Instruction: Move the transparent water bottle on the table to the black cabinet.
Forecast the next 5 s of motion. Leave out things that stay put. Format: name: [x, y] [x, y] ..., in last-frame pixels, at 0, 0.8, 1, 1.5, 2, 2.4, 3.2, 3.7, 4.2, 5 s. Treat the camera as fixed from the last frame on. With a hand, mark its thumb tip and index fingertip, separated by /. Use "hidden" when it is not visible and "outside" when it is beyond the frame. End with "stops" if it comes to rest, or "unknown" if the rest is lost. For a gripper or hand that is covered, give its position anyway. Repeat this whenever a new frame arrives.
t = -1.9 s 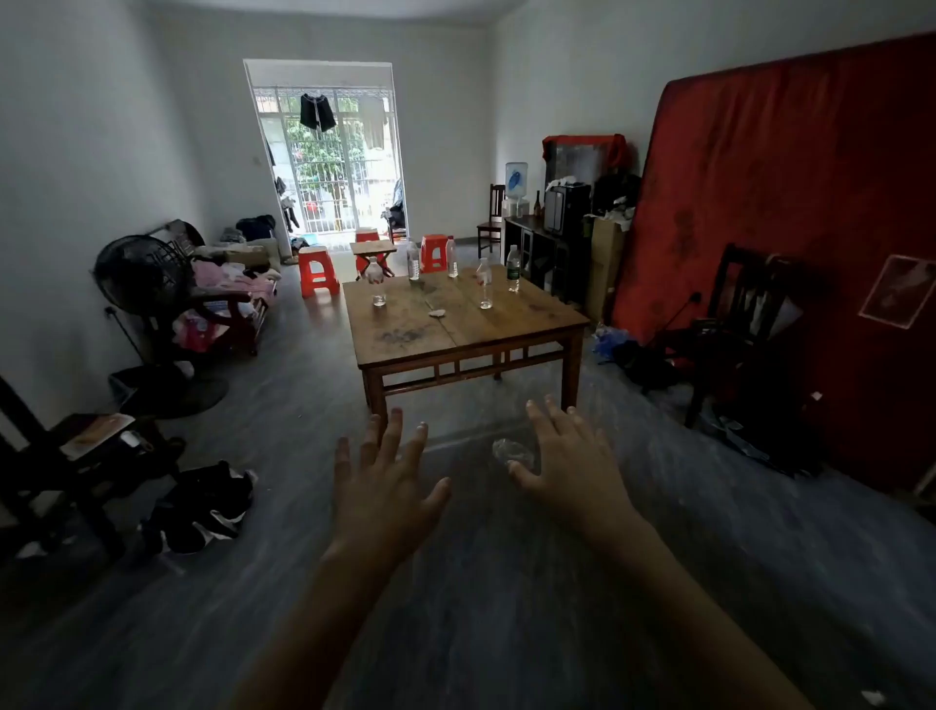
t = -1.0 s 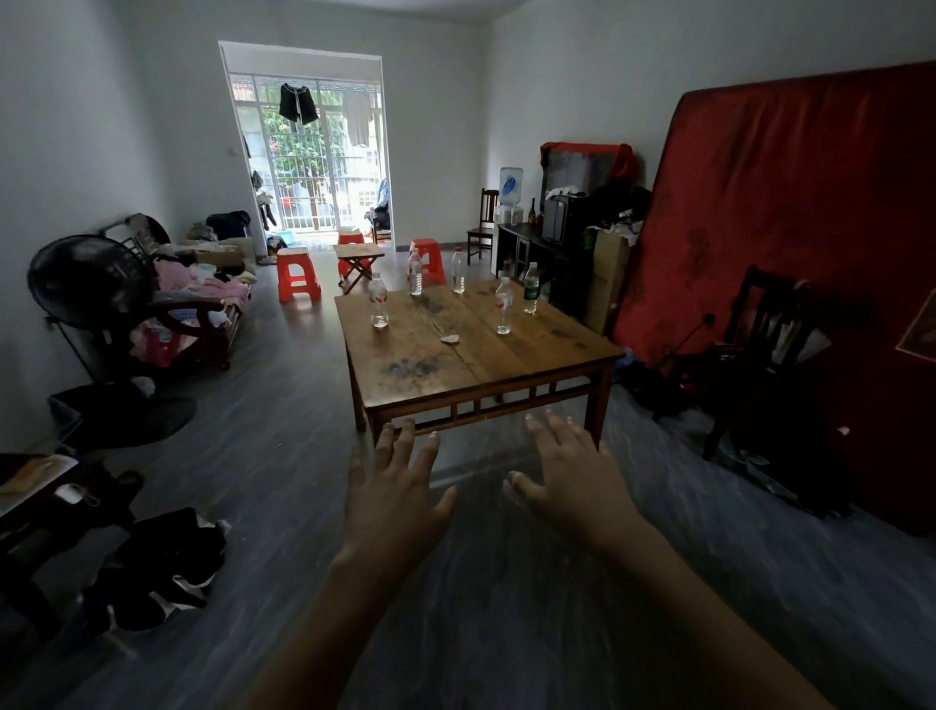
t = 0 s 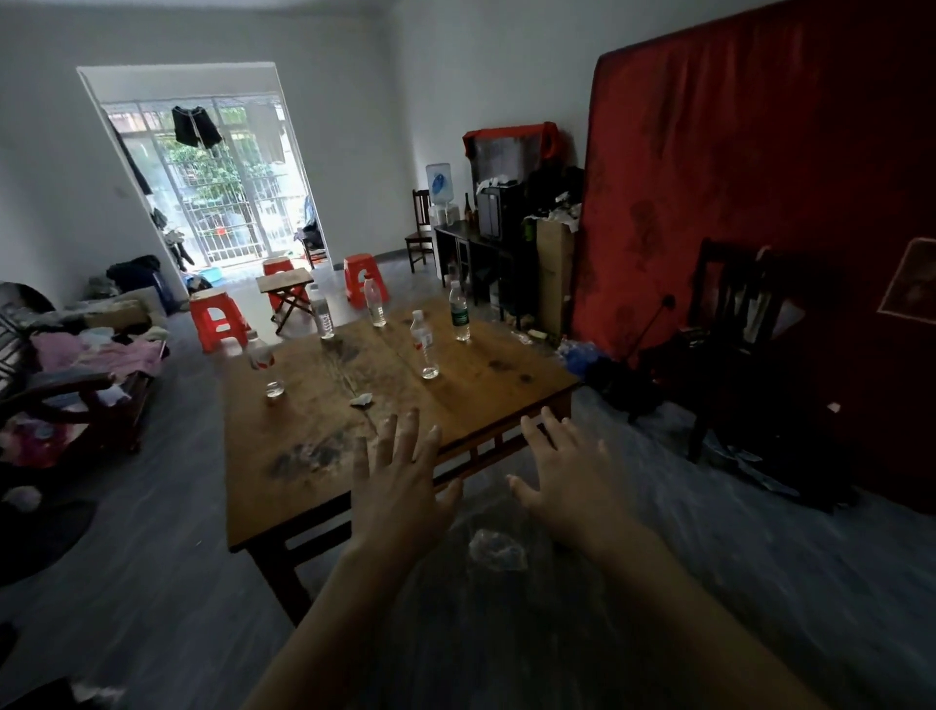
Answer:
clear water bottle with white cap: [424, 345] [424, 345] [424, 345] [424, 345] [424, 345] [424, 345] [427, 338] [426, 294] [436, 285] [495, 274]
left hand: [464, 470]/[436, 413] [423, 368]/[403, 341] [424, 358]/[405, 335] [438, 341]/[417, 325] [430, 328]/[408, 319] [428, 328]/[404, 319] [435, 333]/[420, 325] [432, 291]/[421, 279] [442, 284]/[432, 269] [498, 273]/[497, 259]
right hand: [506, 470]/[524, 407] [442, 362]/[454, 336] [440, 352]/[454, 329] [456, 327]/[463, 311] [450, 322]/[450, 307] [444, 321]/[444, 305] [446, 317]/[447, 304] [445, 307]/[446, 315] [461, 308]/[446, 324] [524, 302]/[507, 317]

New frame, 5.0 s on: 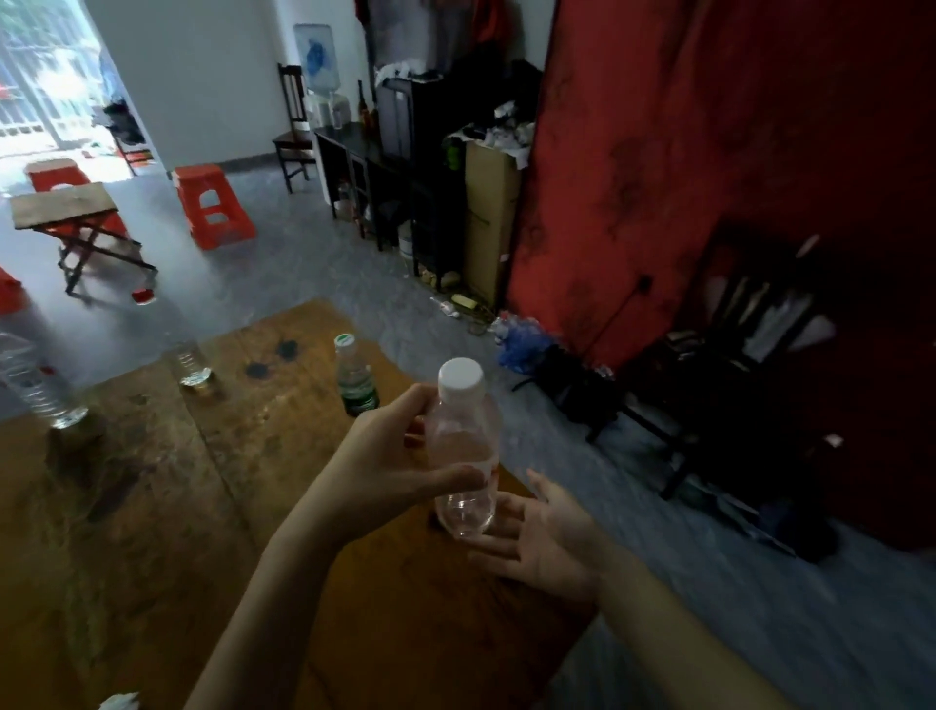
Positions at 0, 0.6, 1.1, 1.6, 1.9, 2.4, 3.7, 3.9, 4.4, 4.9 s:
clear water bottle with white cap: [464, 449] outside outside outside outside outside [573, 153] [549, 138] [494, 98] [439, 94]
left hand: [481, 478]/[464, 394] outside outside outside outside outside [583, 154]/[560, 134] [562, 136]/[532, 123] [499, 103]/[486, 82] [444, 95]/[429, 81]
right hand: [526, 470]/[481, 502] outside/[907, 601] outside outside outside outside/[885, 301] [569, 187]/[557, 215] [546, 178]/[535, 202] [496, 131]/[484, 154] [449, 126]/[438, 145]

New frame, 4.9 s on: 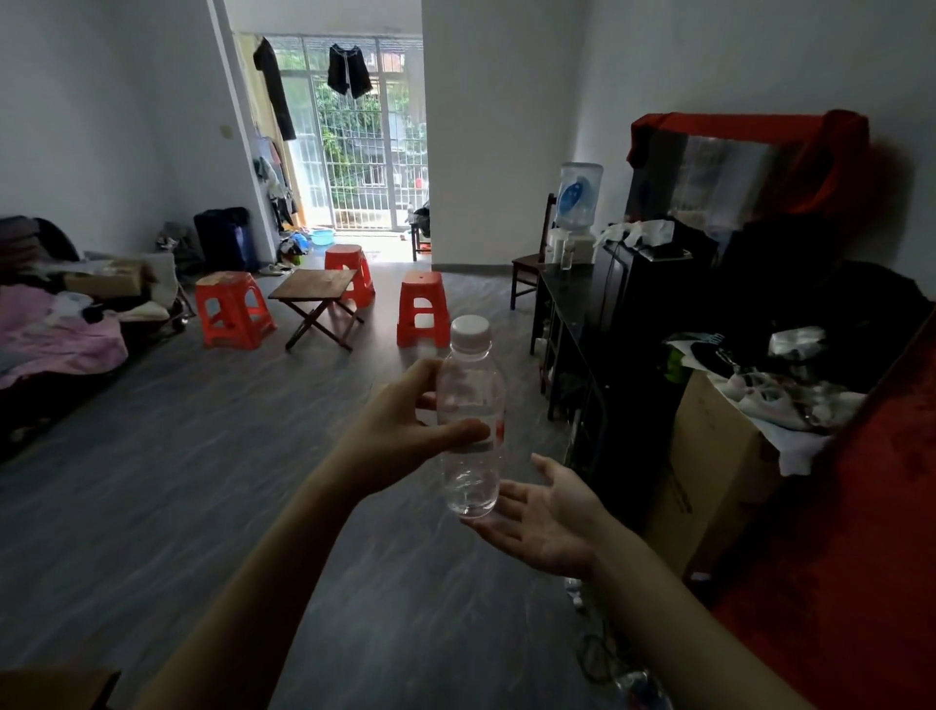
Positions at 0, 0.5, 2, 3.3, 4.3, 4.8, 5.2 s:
clear water bottle with white cap: [469, 417] [447, 300] [446, 211] [461, 193] [490, 186] [525, 186] [548, 192]
left hand: [479, 427]/[467, 371] [452, 301]/[446, 270] [450, 208]/[446, 197] [464, 190]/[461, 184] [490, 184]/[493, 180] [523, 186]/[530, 180] [545, 191]/[553, 187]
right hand: [529, 455]/[478, 492] [487, 342]/[455, 365] [467, 236]/[450, 249] [474, 212]/[463, 222] [502, 206]/[491, 213] [533, 205]/[523, 211] [554, 211]/[545, 216]

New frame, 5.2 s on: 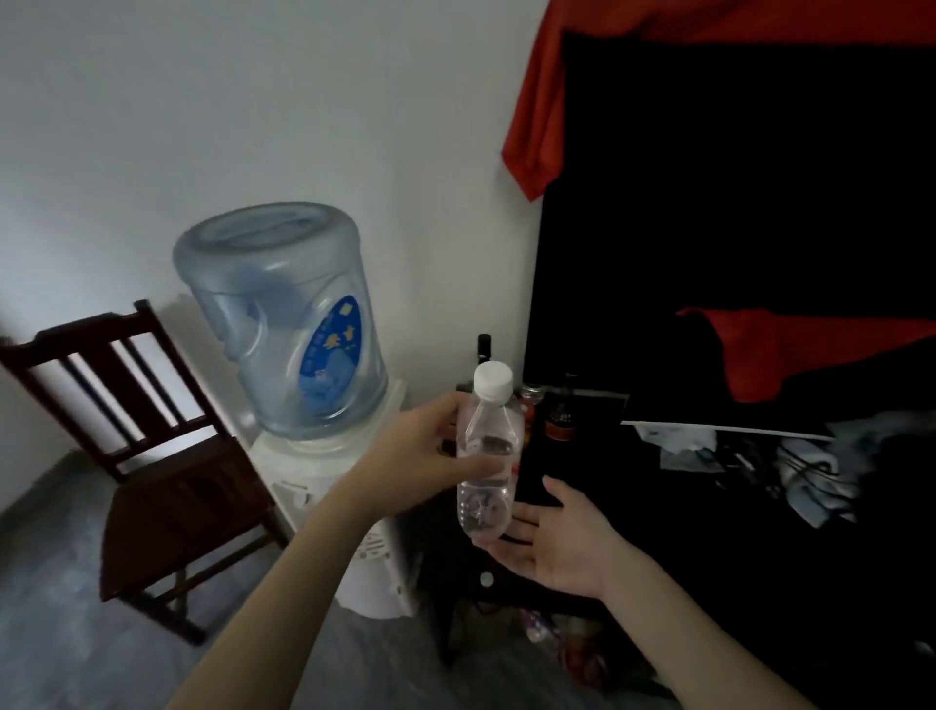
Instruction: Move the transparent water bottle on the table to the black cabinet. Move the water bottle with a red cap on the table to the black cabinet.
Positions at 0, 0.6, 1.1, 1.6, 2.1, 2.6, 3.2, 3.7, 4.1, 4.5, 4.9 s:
clear water bottle with white cap: [488, 452] [551, 411] [571, 412] [559, 460] [550, 477] stops
left hand: [496, 463]/[490, 413] [556, 422]/[559, 379] [579, 422]/[579, 380] [567, 472]/[566, 442] [558, 490]/[551, 457] [557, 478]/[547, 422] [579, 330]/[565, 284] [606, 386]/[599, 316] [656, 461]/[660, 377] [856, 608]/[877, 491] outside
right hand: [539, 478]/[492, 518] [594, 461]/[544, 479] [593, 455]/[558, 472] [597, 485]/[569, 502] [587, 485]/[563, 504] [588, 441]/[575, 459] [622, 340]/[637, 303] [680, 359]/[722, 305] [747, 469]/[830, 413] outside unknown

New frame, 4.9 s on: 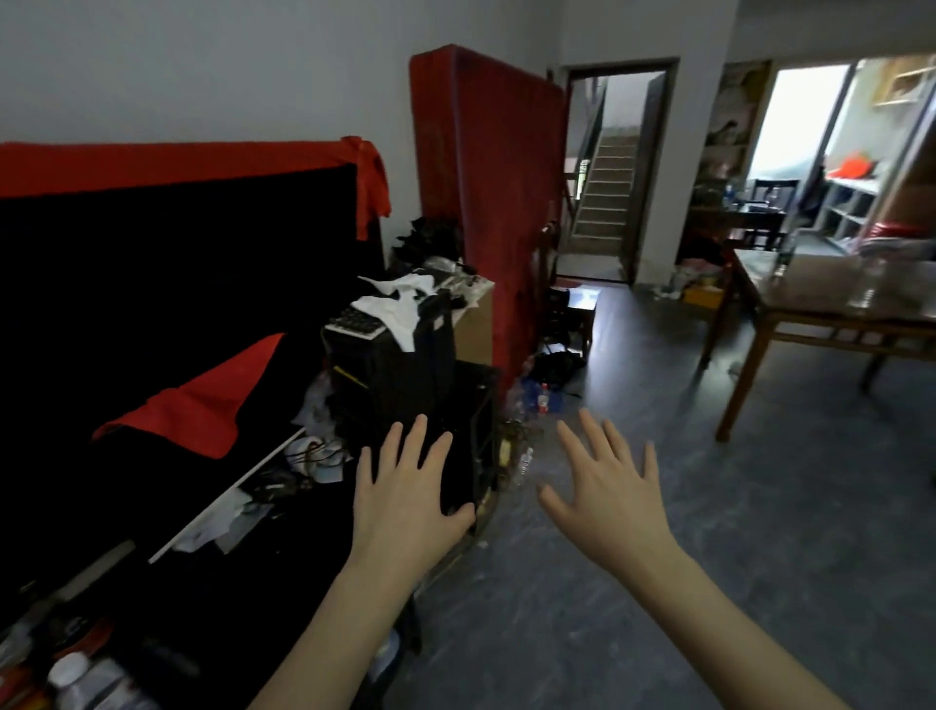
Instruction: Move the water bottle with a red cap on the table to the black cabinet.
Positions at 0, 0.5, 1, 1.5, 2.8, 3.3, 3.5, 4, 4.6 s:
left hand: [479, 491]/[450, 415] [746, 497]/[717, 406] [829, 479]/[811, 394] [814, 479]/[799, 388] [799, 310]/[785, 273] [804, 284]/[794, 255] [818, 275]/[809, 247] [845, 258]/[836, 234] [835, 243]/[829, 224]
right hand: [537, 477]/[561, 412] [813, 511]/[869, 452] [895, 507]/outside [866, 494]/[931, 442] [849, 310]/[876, 284] [845, 289]/[868, 269] [857, 279]/[878, 260] [872, 264]/[889, 248] [857, 247]/[873, 236]

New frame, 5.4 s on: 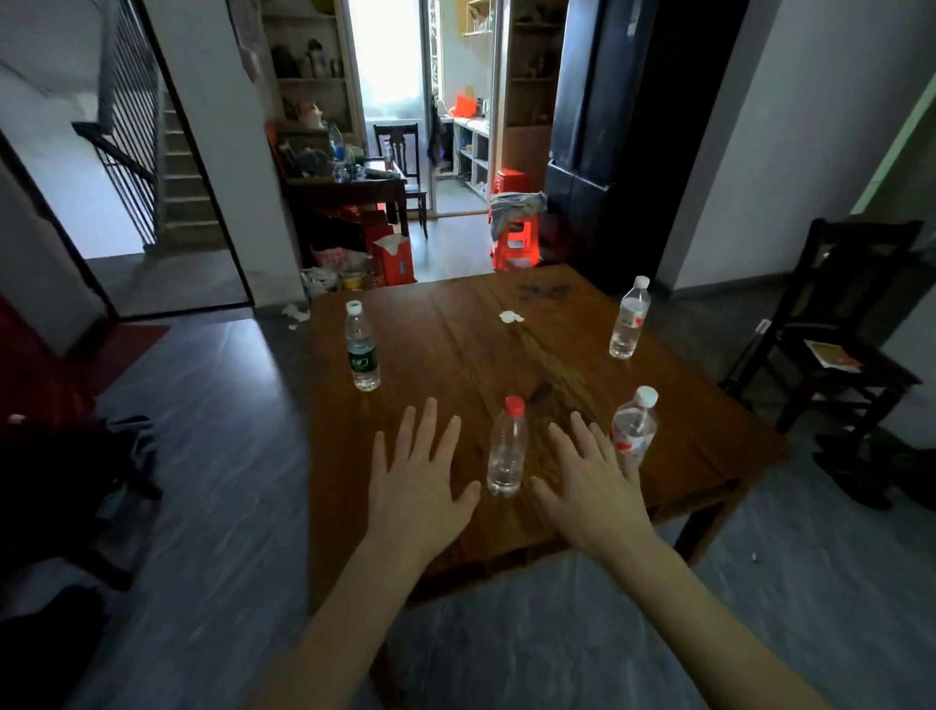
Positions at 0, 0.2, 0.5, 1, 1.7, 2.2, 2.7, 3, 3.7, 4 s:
clear water bottle with red cap: [507, 447] [507, 447] [507, 447] [507, 447] [509, 412] [528, 383] [516, 371] [470, 353] [307, 390] [126, 600]
left hand: [480, 470]/[455, 401] [497, 436]/[471, 377] [501, 435]/[479, 383] [506, 476]/[483, 409] [523, 431]/[511, 394] [540, 402]/[532, 357] [529, 389]/[520, 340] [486, 371]/[474, 327] [334, 399]/[295, 363] [185, 593]/[89, 562]
right hand: [529, 466]/[553, 415] [537, 436]/[551, 392] [534, 441]/[546, 400] [528, 442]/[541, 407] [532, 458]/[539, 452] [555, 420]/[522, 434] [544, 408]/[510, 427] [505, 388]/[470, 411] [354, 422]/[332, 460] [199, 576]/[194, 655]

